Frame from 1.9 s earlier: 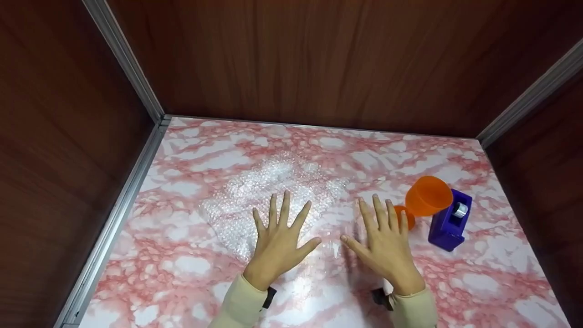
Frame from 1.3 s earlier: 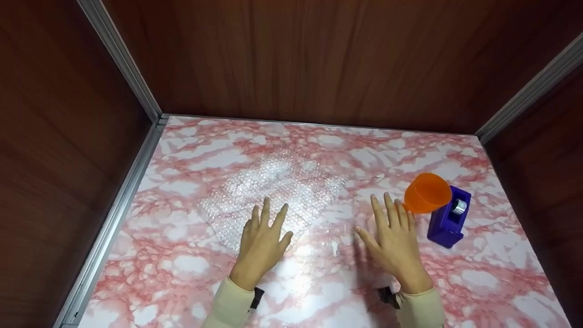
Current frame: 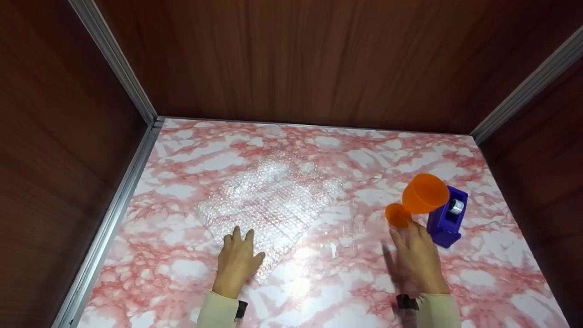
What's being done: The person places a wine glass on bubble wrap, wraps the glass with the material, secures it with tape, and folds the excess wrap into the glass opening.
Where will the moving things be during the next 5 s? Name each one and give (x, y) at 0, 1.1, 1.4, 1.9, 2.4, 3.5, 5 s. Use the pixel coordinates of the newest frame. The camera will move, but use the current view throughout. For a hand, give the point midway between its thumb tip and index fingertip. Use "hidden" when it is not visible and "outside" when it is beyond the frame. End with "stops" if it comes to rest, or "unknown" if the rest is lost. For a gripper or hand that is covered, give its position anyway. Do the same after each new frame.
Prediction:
orange plastic wine glass: (416, 201) (416, 202) (419, 205) (418, 210) (412, 214) (380, 203) (281, 215)
clear bubble wrap sheet: (270, 206) (272, 205) (284, 207) (300, 211) (316, 214) (329, 216) (329, 216)
left hand: (262, 239) (263, 239) (264, 238) (267, 234) (278, 230) (286, 228) (267, 229)
right hand: (402, 221) (411, 209) (411, 209) (413, 216) (407, 221) (377, 221) (285, 235)

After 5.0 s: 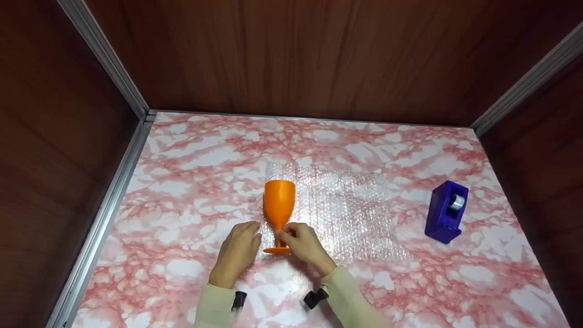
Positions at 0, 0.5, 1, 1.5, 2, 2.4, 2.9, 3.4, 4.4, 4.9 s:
orange plastic wine glass: (279, 214) (279, 214) (279, 214) (283, 213) (285, 213) (286, 214) (287, 213) (288, 213) (295, 214) (295, 213)
left hand: (265, 226) (270, 204) (269, 196) (275, 196) (280, 198) (282, 198) (286, 197) (277, 198) (289, 196) (291, 195)
right hand: (283, 233) (283, 233) (283, 233) (290, 219) (293, 209) (295, 207) (297, 207) (303, 205) (309, 208) (309, 208)

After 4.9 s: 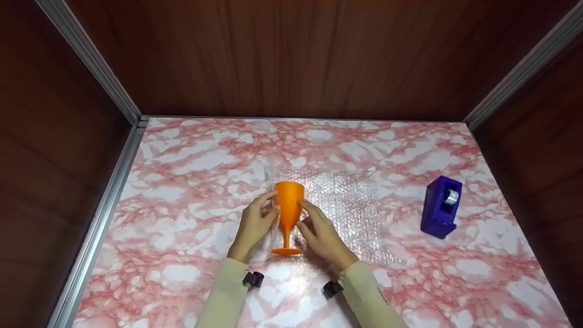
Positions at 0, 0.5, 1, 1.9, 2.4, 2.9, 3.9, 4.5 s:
left hand: (284, 196) (286, 197) (291, 196) (293, 197) (298, 197) (300, 195) (297, 196) (294, 195)

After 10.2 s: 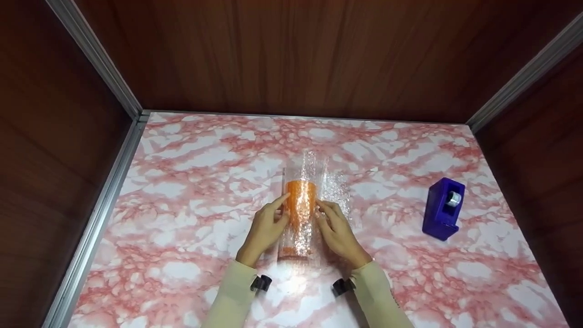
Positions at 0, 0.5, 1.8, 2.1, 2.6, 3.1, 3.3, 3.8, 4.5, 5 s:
left hand: (294, 200) (296, 200) (305, 202) (306, 202) (309, 202) (305, 202) (303, 200) (305, 201) stops

